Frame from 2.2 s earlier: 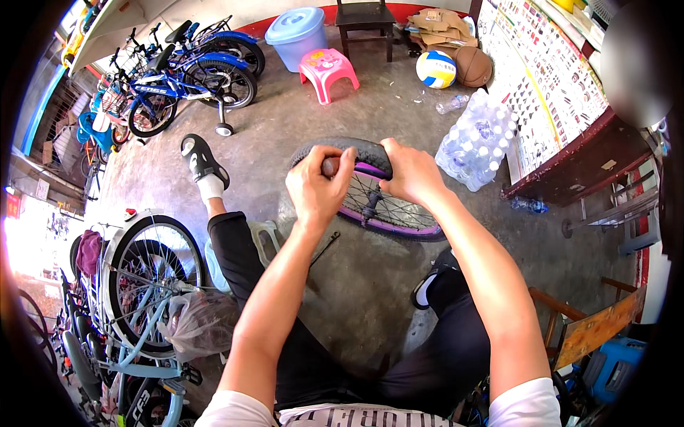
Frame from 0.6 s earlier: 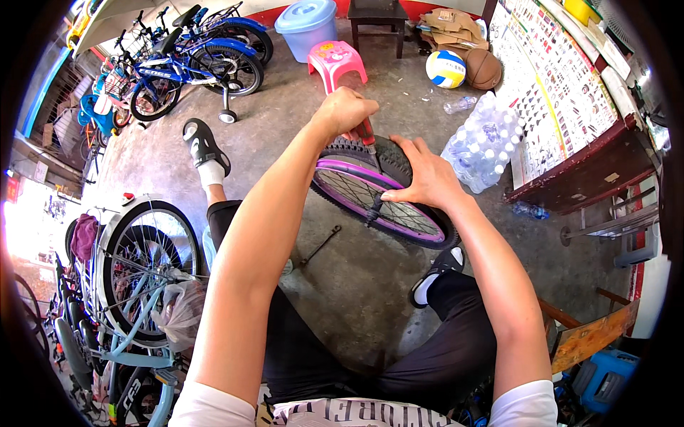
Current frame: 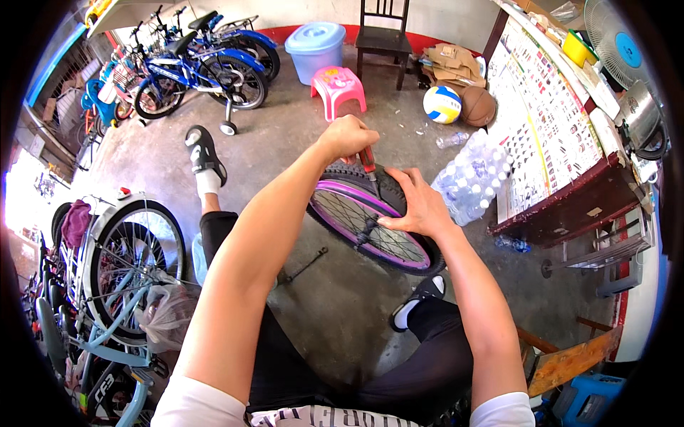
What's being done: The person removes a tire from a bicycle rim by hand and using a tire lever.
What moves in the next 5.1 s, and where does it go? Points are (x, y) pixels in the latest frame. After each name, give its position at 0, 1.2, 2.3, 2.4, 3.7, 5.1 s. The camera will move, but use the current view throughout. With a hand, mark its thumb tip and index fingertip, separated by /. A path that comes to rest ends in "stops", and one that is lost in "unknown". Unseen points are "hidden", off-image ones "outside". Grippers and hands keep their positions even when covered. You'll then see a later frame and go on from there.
black knobby bicycle tire: (376, 216) (374, 218) (388, 215) (389, 215) (412, 214) (387, 201)
purple spoked wheel rim: (370, 226) (373, 225) (391, 224) (393, 225) (410, 226) (386, 212)
red-handled screwdriver: (368, 160) (293, 190) (320, 219) (322, 221) (345, 230) (334, 220)
left hand: (372, 138)/(365, 148) (289, 196)/(282, 190) (318, 231)/(312, 221) (321, 234)/(314, 224) (352, 242)/(340, 247) (336, 232)/(329, 216)
right hand: (383, 223)/(390, 170) (393, 204)/(399, 170) (419, 195)/(439, 167) (418, 197)/(437, 165) (436, 201)/(455, 167) (395, 195)/(409, 200)

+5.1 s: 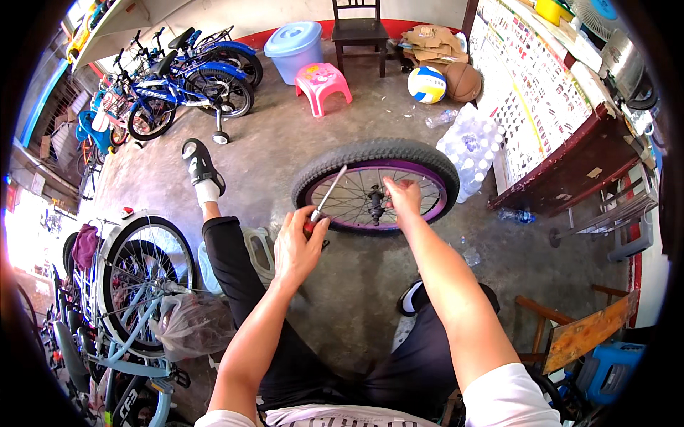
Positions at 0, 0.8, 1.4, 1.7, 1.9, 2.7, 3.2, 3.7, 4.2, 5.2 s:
purple spoked wheel rim: (376, 197) (371, 198) (375, 194) (375, 195) (375, 196) (380, 195) (377, 209) (378, 205) (378, 203) (388, 205)
red-handled screwdriver: (320, 209) (315, 204) (337, 201) (296, 214) (289, 207) (319, 216) (317, 218) (293, 195) (313, 212) (326, 216)
left hand: (323, 221)/(315, 206) (318, 213)/(312, 196) (341, 215)/(334, 202) (299, 225)/(295, 213) (288, 213)/(289, 206) (324, 225)/(320, 215) (310, 231)/(309, 214) (287, 197)/(290, 193) (313, 222)/(308, 210) (322, 216)/(334, 217)
right hand: (383, 179)/(398, 183) (376, 176)/(392, 181) (382, 174)/(395, 180) (387, 178)/(399, 181) (387, 178)/(398, 181) (399, 178)/(402, 184) (410, 199)/(408, 205) (412, 199)/(410, 204) (412, 198)/(411, 204) (423, 211)/(429, 215)

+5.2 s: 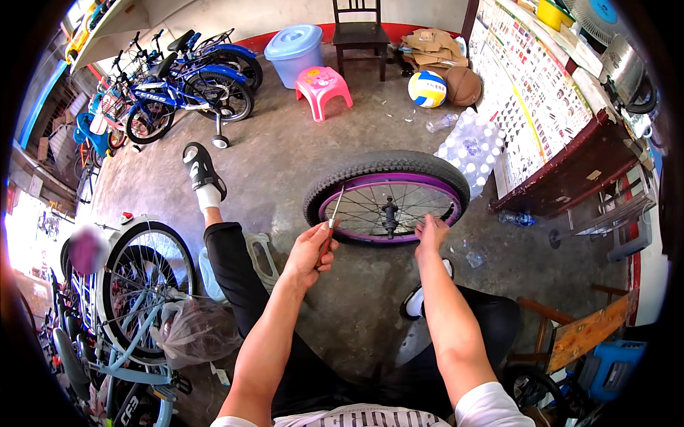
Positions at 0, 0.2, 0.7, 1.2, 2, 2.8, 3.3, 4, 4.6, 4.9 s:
black knobby bicycle tire: (387, 197) (384, 199) (394, 197) (393, 200) (392, 198) (390, 185) (349, 170) stops
purple spoked wheel rim: (390, 209) (388, 210) (397, 207) (396, 212) (396, 212) (403, 213) (391, 240) (392, 240) (408, 236) (407, 242)
red-handled screwdriver: (331, 222) (333, 226) (345, 231) (303, 237) (324, 229) (349, 223) (314, 282) (312, 283) (329, 278) (321, 270)
left hand: (327, 222)/(339, 222) (329, 226)/(341, 226) (340, 241)/(346, 235) (300, 246)/(302, 240) (319, 236)/(323, 233) (348, 229)/(361, 228) (316, 287)/(323, 287) (319, 288)/(315, 287) (331, 295)/(323, 282) (331, 264)/(324, 245)
right hand: (425, 215)/(431, 218) (393, 216)/(420, 201) (393, 201)/(418, 193) (407, 205)/(426, 211) (410, 208)/(427, 214) (422, 209)/(436, 216) (409, 227)/(422, 232) (412, 225)/(423, 232) (423, 210)/(427, 221) (423, 218)/(427, 226)

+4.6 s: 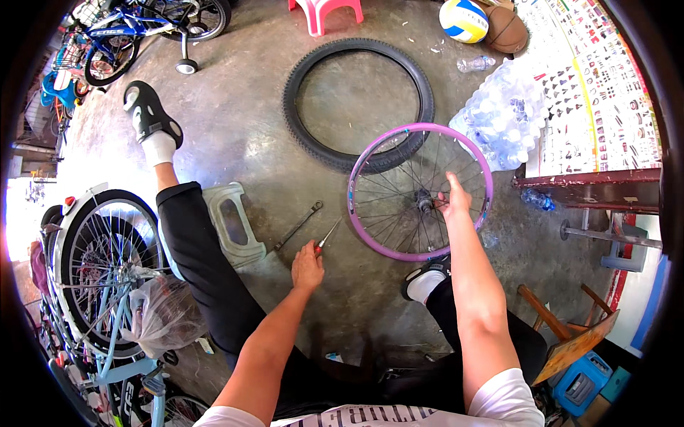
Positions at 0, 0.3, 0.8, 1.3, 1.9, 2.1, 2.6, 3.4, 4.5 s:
black knobby bicycle tire: (358, 105) (358, 105) (358, 109) (319, 98) (296, 104) (329, 121) (340, 164) (319, 145) (302, 135)
purple spoked wheel rim: (421, 194) (417, 199) (416, 199) (411, 198) stops
left hand: (321, 260)/(312, 242) (324, 223)/(316, 200) (329, 174)/(331, 156) (283, 148)/(285, 133) (308, 129)/(289, 102) (316, 128)/(285, 118) (369, 232)/(351, 211) (285, 177)/(290, 176) (277, 172)/(285, 176)
right hand: (448, 171)/(448, 183) (444, 178)/(445, 187) (436, 189)/(446, 191) (451, 187)/(455, 182) (483, 262)/(487, 229) (448, 236)/(459, 208) (342, 182)/(396, 141) (363, 182)/(407, 115) (337, 168)/(377, 96)

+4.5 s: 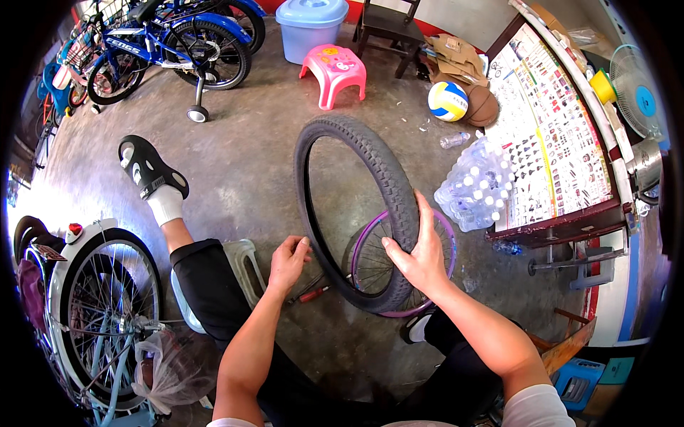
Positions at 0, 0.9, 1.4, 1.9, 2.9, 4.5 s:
black knobby bicycle tire: (357, 213) (357, 213) (365, 214) (352, 212) (480, 75) (330, 150)
left hand: (306, 239)/(308, 242) (306, 241)/(308, 246) (313, 241)/(314, 246) (308, 242)/(310, 246) (307, 240)/(309, 244) (322, 243)/(316, 244)
right hand: (387, 240)/(419, 190) (387, 238)/(420, 189) (393, 239)/(425, 190) (386, 237)/(421, 190) (521, 79)/(552, 75) (355, 182)/(372, 142)

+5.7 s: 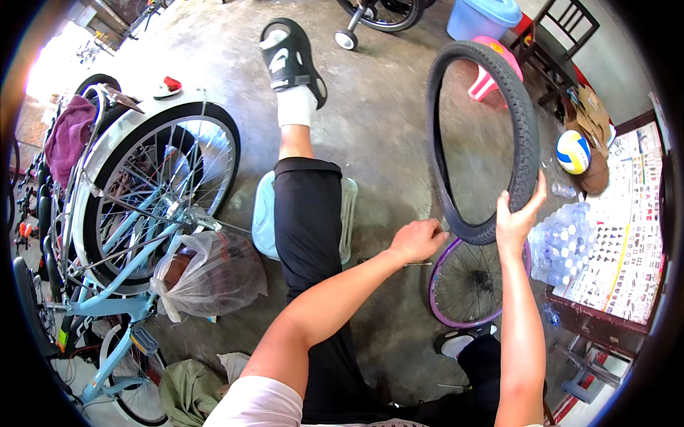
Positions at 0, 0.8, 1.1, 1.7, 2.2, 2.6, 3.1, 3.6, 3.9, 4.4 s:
black knobby bicycle tire: (482, 143) (550, 98) (572, 88) (550, 73) (495, 93) stops
purple spoked wheel rim: (478, 278) (478, 278) (478, 278) (478, 278) (478, 278) (478, 278) (478, 278) (483, 276) (492, 285) (495, 284)
left hand: (445, 236)/(436, 234) (435, 228)/(426, 225) (436, 228)/(426, 225) (433, 228)/(424, 225) (431, 228)/(421, 226) (425, 245)/(416, 240) (425, 284)/(412, 282) (441, 276)/(432, 282) (441, 276)/(439, 285) (428, 313)/(428, 326)
right hand: (509, 194)/(541, 171) (600, 139)/(625, 136) (619, 132)/(643, 132) (602, 116)/(625, 124) (559, 238)/(570, 222) (547, 317)/(561, 297) (548, 329)/(561, 311) (560, 325)/(568, 312) (540, 319)/(549, 313) (521, 300)/(523, 292)

